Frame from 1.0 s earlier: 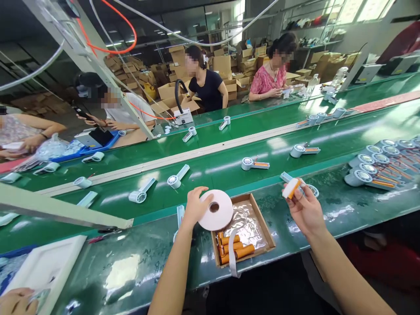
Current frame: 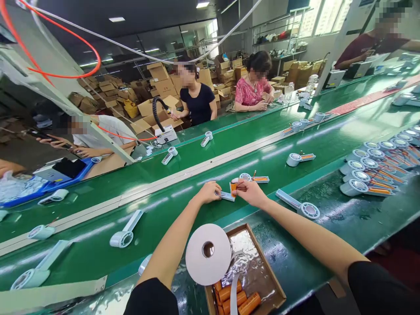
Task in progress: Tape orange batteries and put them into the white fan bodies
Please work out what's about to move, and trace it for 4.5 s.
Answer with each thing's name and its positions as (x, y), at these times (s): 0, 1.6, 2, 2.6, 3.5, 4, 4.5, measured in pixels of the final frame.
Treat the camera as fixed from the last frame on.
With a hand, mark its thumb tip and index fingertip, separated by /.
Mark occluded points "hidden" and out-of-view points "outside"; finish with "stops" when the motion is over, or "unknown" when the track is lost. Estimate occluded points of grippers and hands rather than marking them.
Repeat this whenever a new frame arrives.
white tape roll: (208, 254) (175, 242) (185, 251) (201, 268) (191, 284) (193, 284) (191, 290)
orange battery: (234, 189) (283, 233) stops
white fan body: (223, 195) (272, 225) stops
left hand: (225, 196)/(223, 194) (191, 288)/(171, 265) unknown
right hand: (232, 192)/(230, 185) outside outside outside (242, 291)/(246, 301) (237, 301)/(239, 296) (245, 309)/outside

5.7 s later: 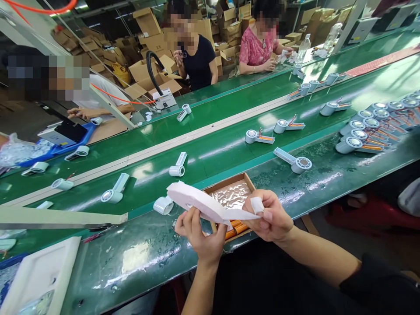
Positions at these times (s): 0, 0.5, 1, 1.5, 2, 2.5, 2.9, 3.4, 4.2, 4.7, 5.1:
white tape roll: (197, 203) (181, 214) (165, 226) (214, 215) (227, 211) (226, 194) (223, 197) (223, 197) (223, 197) (223, 197) (228, 204)
orange battery: hidden hidden (221, 224) (247, 188) (252, 181) (316, 119) (295, 163) (309, 170) (220, 152) (223, 152) (229, 151)
white fan body: (178, 165) (178, 165) (178, 165) (178, 165) (178, 165) (178, 165) (178, 165) (194, 140) (218, 154) (219, 153) (219, 150)
right hand: (263, 217)/(262, 219) (270, 291)/(267, 286) (227, 221)/(223, 214) (242, 200)/(247, 194) (248, 187)/(245, 178) (303, 125)/(315, 112) (292, 166)/(296, 154) (297, 177)/(299, 169) (219, 158)/(218, 155) (218, 162)/(218, 157) (223, 158)/(221, 158)

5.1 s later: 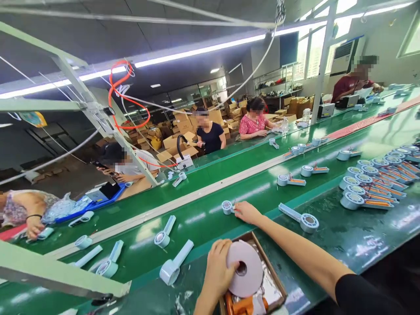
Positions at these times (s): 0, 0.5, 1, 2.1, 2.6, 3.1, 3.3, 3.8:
white tape roll: (243, 269) (222, 258) (199, 273) (211, 294) (221, 312) (228, 289) (233, 294) (233, 305)
orange battery: (255, 202) (268, 198) stops
orange battery: hidden hidden hidden hidden (227, 254) (245, 250) (250, 255) (265, 222)
white fan body: (230, 207) (261, 196) stops
left hand: (239, 267)/(234, 246) (212, 262)/(204, 250) (186, 275)/(187, 265) (198, 287)/(200, 275) (220, 300)/(217, 282) (223, 285)/(219, 273) (227, 287)/(222, 277) (233, 295)/(228, 277)
right hand: (236, 214)/(234, 213) (247, 268)/(249, 271) outside outside/(233, 303) (238, 263)/(232, 258) (252, 251)/(249, 236) (258, 257)/(256, 238) (269, 228)/(274, 214)

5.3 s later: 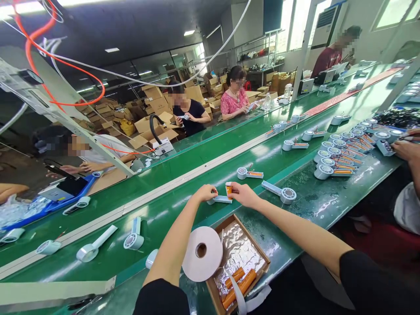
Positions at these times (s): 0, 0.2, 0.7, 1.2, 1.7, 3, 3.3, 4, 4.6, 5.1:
white tape roll: (201, 253) (201, 253) (201, 253) (202, 257) (183, 260) (200, 252) (200, 255) (200, 255) (200, 255) (202, 259)
orange battery: (229, 190) (223, 195) (233, 193) (246, 190) stops
orange battery: hidden hidden hidden hidden hidden (272, 185) (277, 207) (236, 201) (223, 202) (225, 203)
white fan body: (218, 199) (218, 200) (216, 201) (238, 190) stops
white fan body: (135, 234) (135, 234) (135, 234) (135, 234) (135, 234) (135, 234) (135, 234) (218, 202) (215, 206) (217, 201)
left hand: (220, 196)/(217, 194) (221, 193)/(219, 191) (224, 187)/(221, 185) (212, 285)/(206, 258) (202, 276)/(190, 261) (220, 278)/(209, 252) (174, 223)/(168, 221) (221, 203)/(219, 200) (224, 196)/(222, 194) (219, 235)/(215, 214)
right hand: (229, 196)/(225, 187) (225, 200)/(219, 194) (224, 203)/(223, 197) (228, 215)/(227, 215) (237, 264)/(235, 267) (278, 183)/(280, 178) (282, 205)/(283, 199) (235, 202)/(234, 195) (229, 201)/(226, 200) (229, 199)/(226, 197)

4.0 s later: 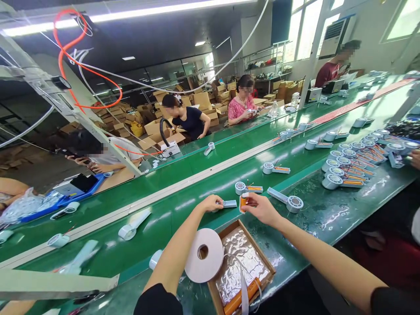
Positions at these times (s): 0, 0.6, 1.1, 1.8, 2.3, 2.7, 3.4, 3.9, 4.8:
white tape roll: (203, 255) (203, 255) (207, 261) (181, 266) (193, 261) (207, 259) (218, 255) (223, 242) (210, 250)
orange battery: (243, 204) (230, 204) (241, 199) (260, 189) stops
orange battery: hidden hidden hidden hidden (237, 282) (234, 234) (241, 230) (261, 213) (303, 212)
white fan body: (225, 204) (223, 207) (226, 201) (253, 190) stops
left hand: (226, 207)/(224, 204) (229, 200)/(227, 198) (224, 238)/(220, 217) (198, 287)/(183, 268) (207, 288)/(194, 266) (210, 280)/(210, 265) (238, 266)/(224, 252) (240, 260)/(228, 239) (199, 232)/(193, 224)
right hand: (241, 206)/(240, 199) (234, 205)/(231, 204) (234, 203)/(232, 200) (253, 307)/(255, 301) (250, 276)/(247, 277) (243, 241)/(235, 234) (242, 231)/(245, 221) (262, 209)/(266, 201) (301, 212)/(304, 206)

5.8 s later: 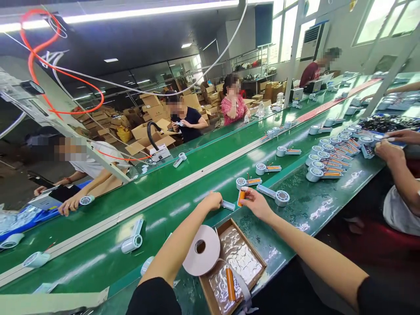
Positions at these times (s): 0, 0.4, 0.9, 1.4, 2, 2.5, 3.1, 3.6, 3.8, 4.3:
white tape roll: (201, 249) (201, 249) (201, 249) (205, 252) (188, 261) (186, 272) (198, 259) (201, 264) (196, 270) (196, 270)
orange battery: (241, 198) (226, 201) hidden hidden (214, 206) stops
orange battery: (230, 284) (230, 284) (230, 284) (230, 284) hidden hidden (220, 236) (269, 175) (269, 199) (268, 202)
white fan body: (209, 208) (223, 203) (222, 212) (221, 192) (206, 205) stops
white fan body: (133, 237) (133, 237) (133, 237) (133, 237) (133, 237) (133, 237) (133, 237) (133, 237) (133, 237) (172, 216)
right hand: (239, 201)/(239, 191) (227, 206)/(227, 200) (231, 209)/(232, 205) (228, 197)/(229, 196) (228, 301)/(239, 300) unknown

